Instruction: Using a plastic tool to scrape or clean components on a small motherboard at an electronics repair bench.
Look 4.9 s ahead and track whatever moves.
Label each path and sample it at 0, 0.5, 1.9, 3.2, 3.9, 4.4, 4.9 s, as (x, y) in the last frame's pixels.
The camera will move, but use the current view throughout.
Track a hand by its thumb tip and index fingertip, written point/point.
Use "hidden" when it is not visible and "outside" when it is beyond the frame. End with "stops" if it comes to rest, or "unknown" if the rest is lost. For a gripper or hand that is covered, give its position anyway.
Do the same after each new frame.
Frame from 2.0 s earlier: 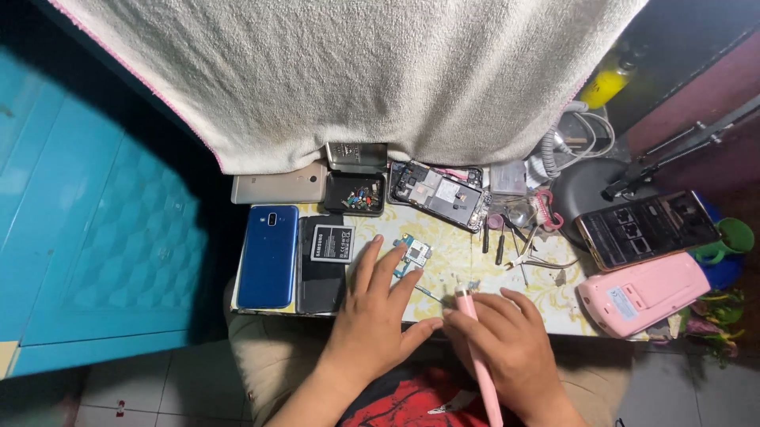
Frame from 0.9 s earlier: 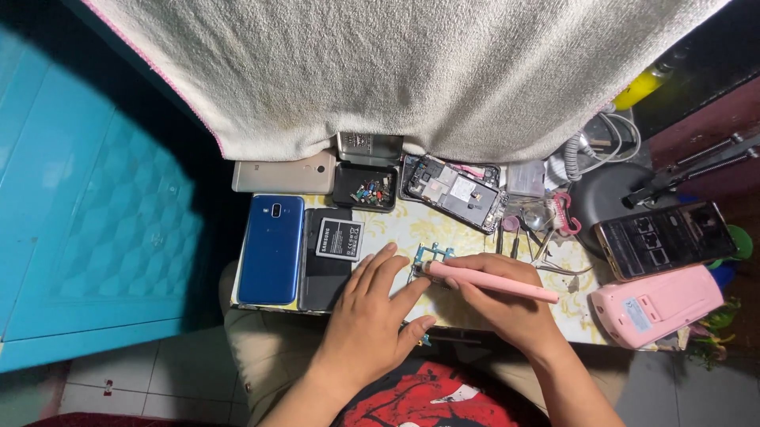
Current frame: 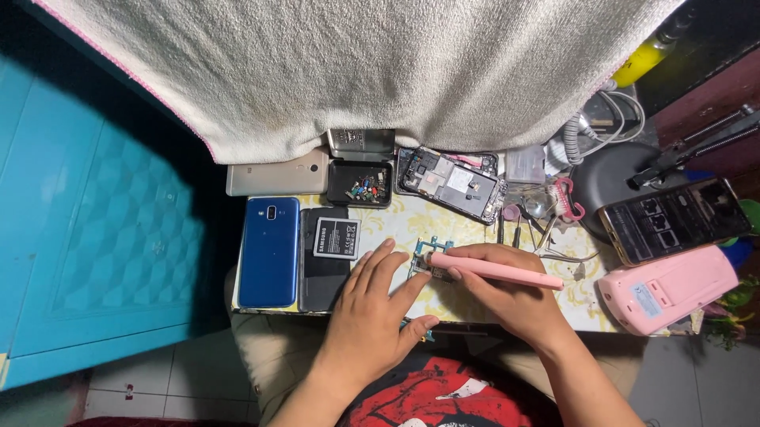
left hand: (436, 317)/(425, 276) (438, 319)/(426, 276) (439, 320)/(426, 277) (451, 332)/(428, 272) stops
right hand: (454, 270)/(443, 260) (458, 266)/(445, 255) (459, 263)/(443, 251) (466, 267)/(452, 252) (467, 262)/(456, 250) (469, 261)/(458, 249) (461, 269)/(452, 261)

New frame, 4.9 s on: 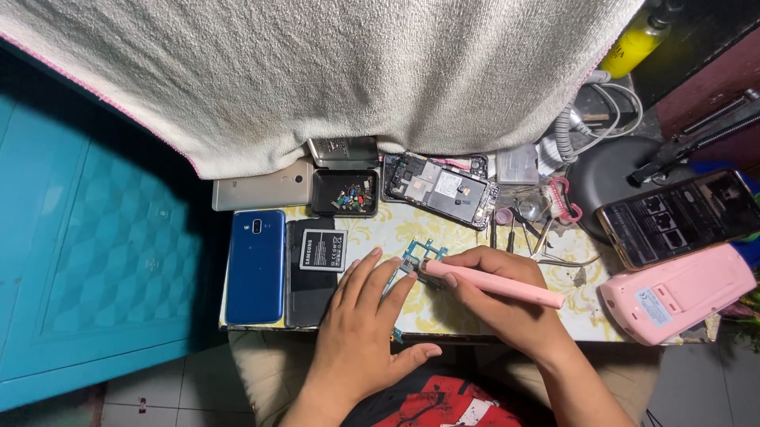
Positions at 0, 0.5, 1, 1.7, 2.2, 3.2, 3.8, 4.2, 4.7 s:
pink pen-shaped tool: (492, 283) (487, 285) (488, 282) (493, 283) (498, 282) (506, 283) stops
right hand: (448, 279)/(440, 270) (448, 281)/(439, 269) (446, 278)/(438, 266) (451, 278)/(443, 268) (453, 276)/(448, 275) (459, 273)/(458, 274) (463, 271)/(461, 272) stops

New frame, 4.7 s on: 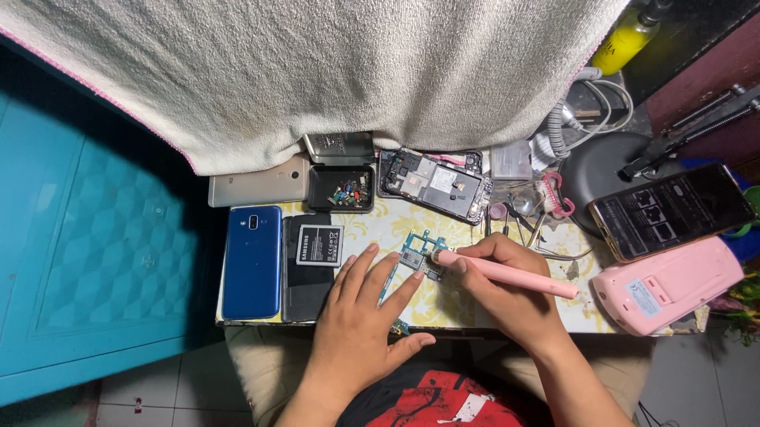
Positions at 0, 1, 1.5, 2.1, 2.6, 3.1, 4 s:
pink pen-shaped tool: (505, 273) (505, 262) (508, 265) (520, 303) (491, 317) (483, 303) (480, 297)
left hand: (436, 337)/(419, 277) (436, 337)/(420, 276) (436, 336)/(421, 276) (438, 344)/(413, 269) (431, 308)/(413, 257) (419, 270)/(413, 250) (419, 268)/(414, 250)
right hand: (459, 261)/(460, 264) (466, 247)/(463, 248) (467, 250)/(459, 249) (474, 285)/(475, 270) (459, 300)/(462, 278) (451, 287)/(451, 266) (449, 281)/(447, 259)

